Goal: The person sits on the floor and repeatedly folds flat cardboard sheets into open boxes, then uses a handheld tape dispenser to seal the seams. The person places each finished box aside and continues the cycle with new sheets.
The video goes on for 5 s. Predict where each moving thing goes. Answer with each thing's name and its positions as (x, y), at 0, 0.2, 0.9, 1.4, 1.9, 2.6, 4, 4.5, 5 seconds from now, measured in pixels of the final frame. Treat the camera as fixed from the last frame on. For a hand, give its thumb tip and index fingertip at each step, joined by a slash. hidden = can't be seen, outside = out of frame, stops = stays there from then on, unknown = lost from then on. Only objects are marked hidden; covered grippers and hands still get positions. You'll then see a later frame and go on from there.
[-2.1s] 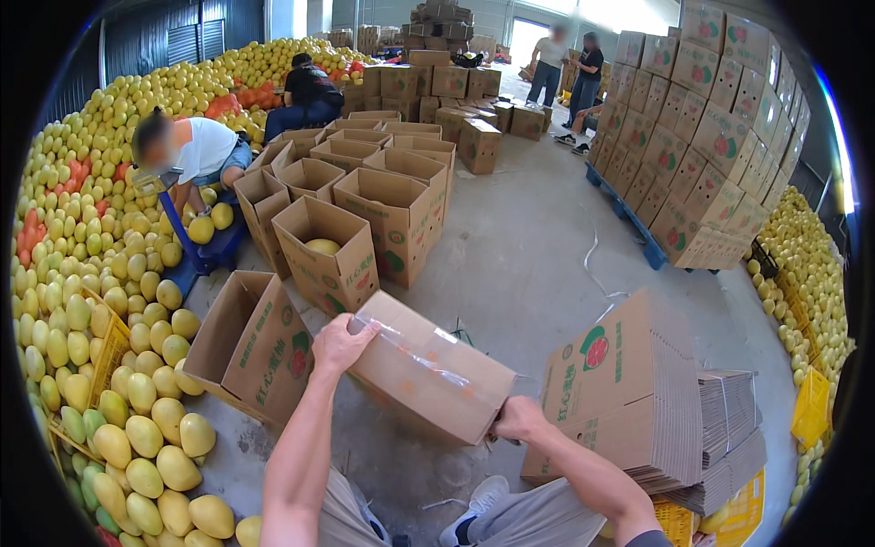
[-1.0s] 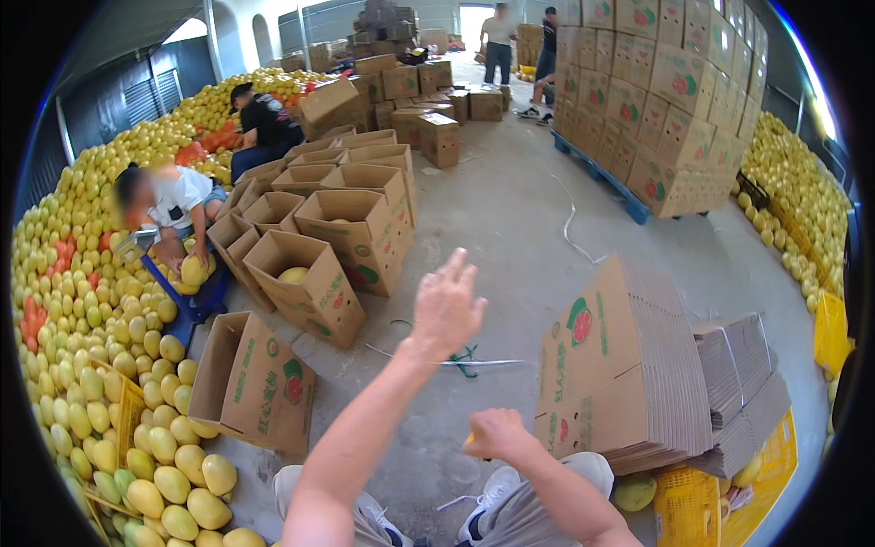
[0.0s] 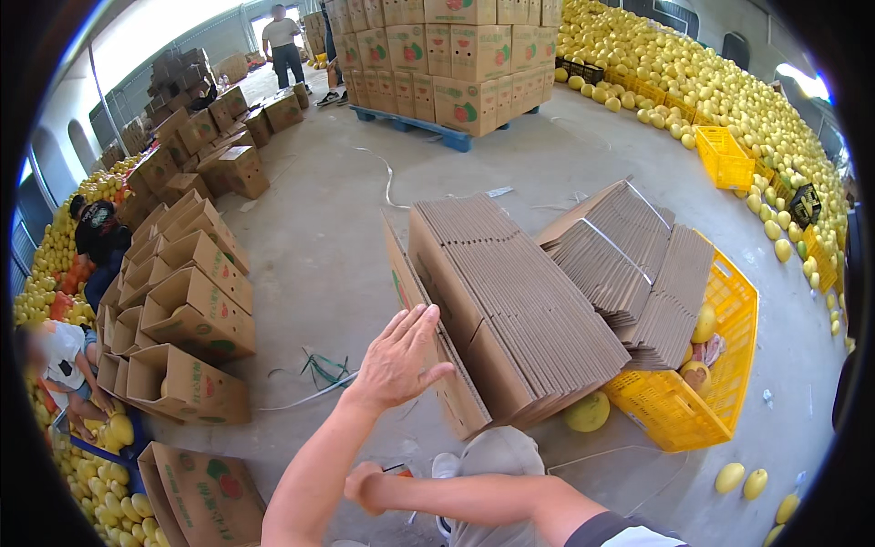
yellow handheld tape dispenser: (401, 473) (400, 475) (356, 503) (337, 481) (372, 441) (369, 455) (284, 419) (269, 464) (297, 474)
printed cardboard fruit box: (431, 328) (407, 348) (279, 438) (290, 446) (289, 450) (299, 452) (281, 482) (279, 481) (285, 476)
left hand: (447, 368)/(434, 310) (400, 355)/(411, 327) (266, 397)/(243, 406) (272, 427)/(283, 434) (241, 498)/(239, 496) (349, 501)/(340, 503) (285, 533)/(270, 541) (292, 535)/(283, 546) (292, 525)/(280, 540)
right hand: (379, 504)/(361, 494) (382, 504)/(371, 496) (286, 485)/(332, 485) (273, 468)/(321, 467) (325, 419)/(353, 424) (314, 427)/(349, 427) (305, 432)/(287, 421) (287, 449)/(276, 438) (309, 459)/(306, 457)

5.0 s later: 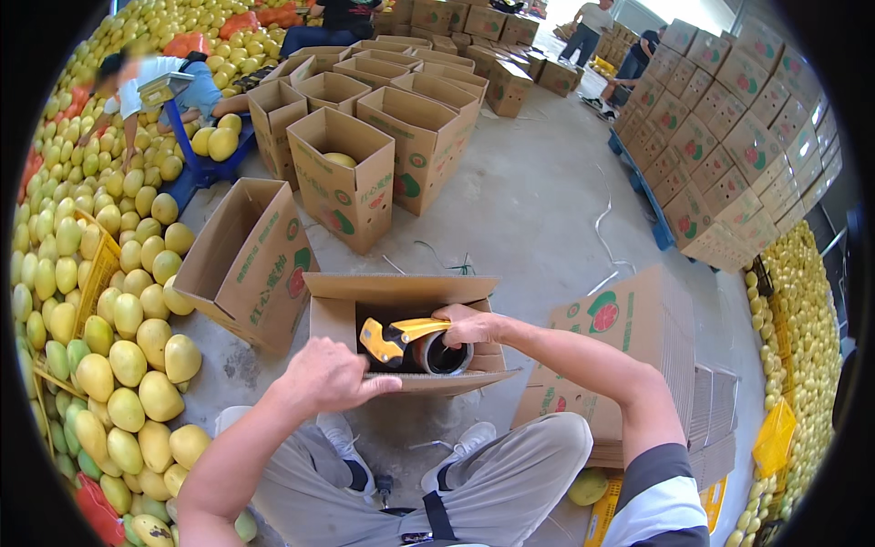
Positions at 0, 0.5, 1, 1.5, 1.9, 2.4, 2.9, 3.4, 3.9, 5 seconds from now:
yellow handheld tape dispenser: (414, 343) (451, 187) (448, 260) (457, 267) (423, 289) (423, 293) (407, 264) (406, 299) (521, 427) (458, 434)
printed cardboard fruit box: (403, 335) (395, 324) (398, 337) (405, 357) (410, 352) (408, 353) (404, 359) (398, 363) (413, 346) (408, 333)
left hand: (398, 386)/(342, 383) (349, 306)/(320, 283) (345, 314)/(340, 298) (348, 349)/(338, 343) (369, 357)/(354, 343) (412, 410)/(405, 355) (424, 411)/(412, 359) (428, 411)/(411, 368) (416, 404)/(398, 359) (383, 303)/(388, 287)
right hand: (447, 343)/(437, 338) (453, 219)/(444, 213) (461, 291)/(458, 277) (472, 296)/(482, 282) (436, 320)/(452, 310) (428, 334)/(459, 294) (404, 251)/(418, 219) (377, 287)/(395, 281) (546, 470)/(552, 414) (464, 429)/(465, 415)

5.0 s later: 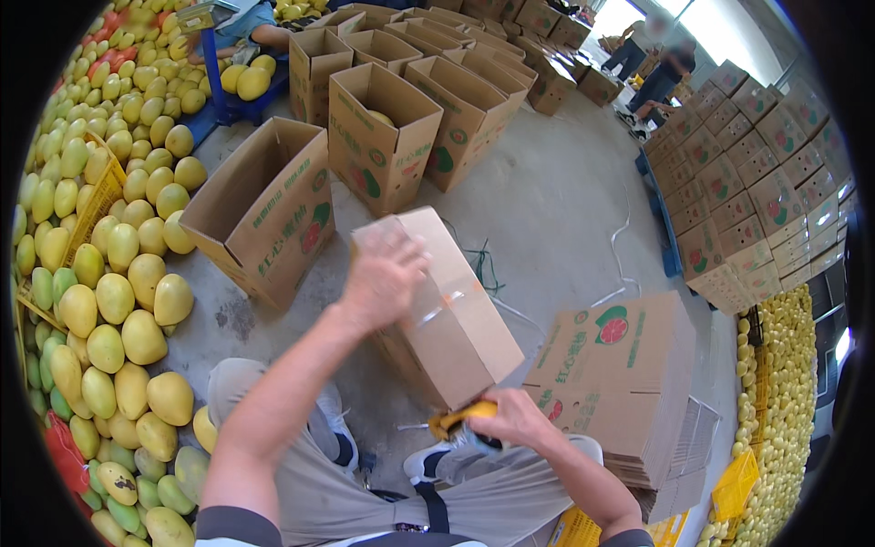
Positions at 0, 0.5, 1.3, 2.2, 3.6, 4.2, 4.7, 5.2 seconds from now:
yellow handheld tape dispenser: (465, 424) (425, 168) (465, 279) (440, 394) (639, 264) (501, 377) (437, 416) (458, 417)
printed cardboard fruit box: (435, 312) (428, 304) (442, 310) (433, 307) hidden (556, 14) (424, 5) (424, 5)
printed cardboard fruit box: (602, 376) (602, 376) (602, 376) (602, 376) (602, 376) (602, 376) (610, 369) (572, 348)
left hand: (416, 276)/(422, 260) (448, 291)/(448, 269) (412, 269)/(407, 262) (429, 268)/(410, 243) unknown
right hand: (474, 420)/(474, 406) (433, 137)/(440, 148) (462, 260)/(481, 269) (439, 399)/(452, 399) (621, 306)/(672, 261) (455, 419)/(459, 405) (393, 426)/(382, 408) (427, 445)/(422, 430)

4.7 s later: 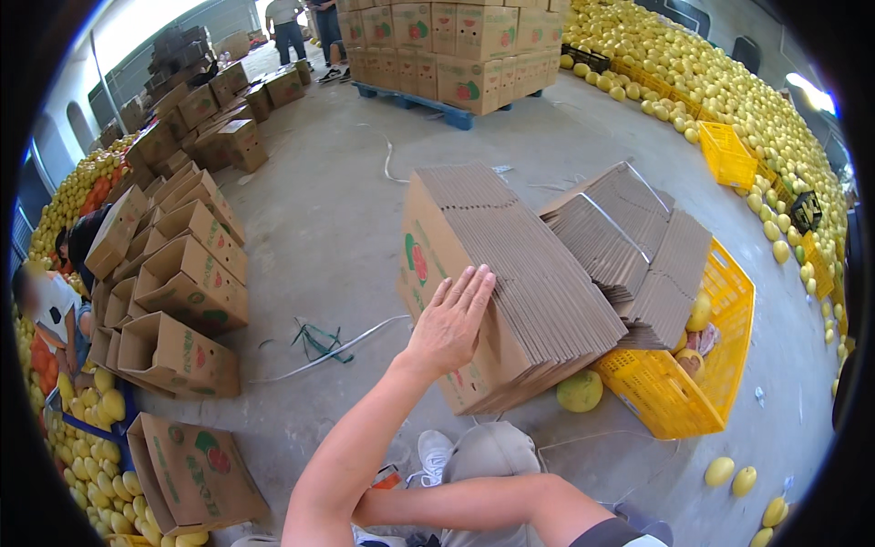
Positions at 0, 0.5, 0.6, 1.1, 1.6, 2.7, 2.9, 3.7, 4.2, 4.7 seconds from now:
yellow handheld tape dispenser: (387, 477) (376, 478) (374, 478) (358, 478) (346, 464) (393, 405) (386, 408) (411, 390) (408, 266) (289, 334)
printed cardboard fruit box: (444, 301) (395, 330) (361, 341) (301, 424) (328, 417) (347, 411) (339, 408) (305, 401) (316, 421) (297, 432)
left hand: (472, 328)/(487, 275) (356, 326)/(363, 315) (319, 339)/(321, 333) (281, 413)/(262, 415) (294, 430)/(307, 427) (336, 525)/(319, 524) (342, 482)/(331, 481) (284, 495)/(277, 489) (299, 506)/(283, 508) (296, 509)/(283, 520)
right hand: (362, 518)/(346, 513) (383, 514)/(374, 505) (374, 522)/(371, 506) (278, 456)/(342, 459) (280, 426)/(330, 445) (342, 369)/(365, 384) (339, 369)/(364, 376) (391, 410)/(396, 372) (444, 322)/(421, 284) (318, 356)/(305, 348)

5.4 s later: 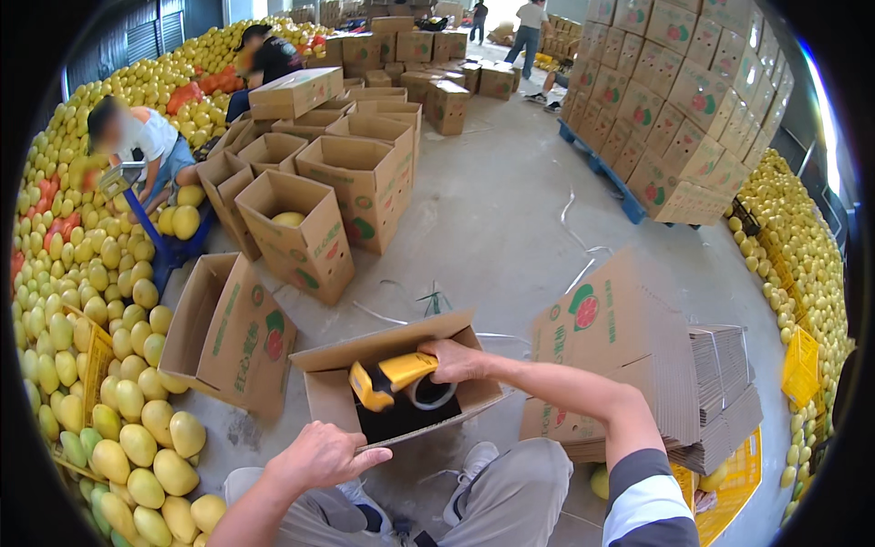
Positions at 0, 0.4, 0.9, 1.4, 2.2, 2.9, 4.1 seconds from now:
yellow handheld tape dispenser: (401, 382) (456, 224) (410, 328) (423, 319) (369, 338) (396, 308) (363, 349)
printed cardboard fruit box: (396, 383) (386, 375) (391, 394) (395, 393) (383, 385) (363, 390) (373, 400)
left hand: (388, 455)/(355, 455) (358, 402)/(329, 379) (319, 372)/(297, 354) (329, 380)/(314, 368) (328, 396)/(319, 380) (394, 444)/(366, 385) (409, 441)/(386, 395)
right hand: (433, 376)/(418, 363) (469, 276)/(455, 262) (428, 347)/(424, 336) (444, 342)/(458, 327) (387, 365)/(410, 338) (404, 327)/(430, 298) (338, 340)/(353, 326)

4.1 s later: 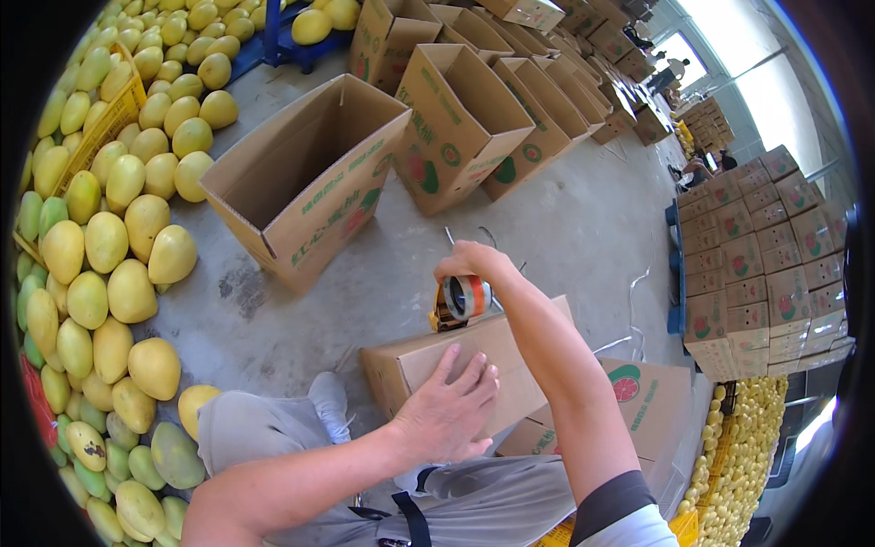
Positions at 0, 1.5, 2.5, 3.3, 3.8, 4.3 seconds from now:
yellow handheld tape dispenser: (458, 298) (543, 423) (465, 236) (582, 508) (487, 437) hidden
printed cardboard fruit box: (472, 376) (475, 346) (486, 366) (474, 346) (464, 342) (479, 347)
left hand: (487, 437)/(491, 381) (448, 310)/(445, 273) (506, 350)/(515, 337) (459, 301)/(460, 296) (487, 316)/(480, 276) (516, 470)/(543, 444)
right hand: (443, 273)/(458, 266) (525, 429)/(530, 411) (437, 213)/(456, 212) (584, 532)/(591, 502) (487, 454)/(493, 450) (470, 434)/(479, 416)

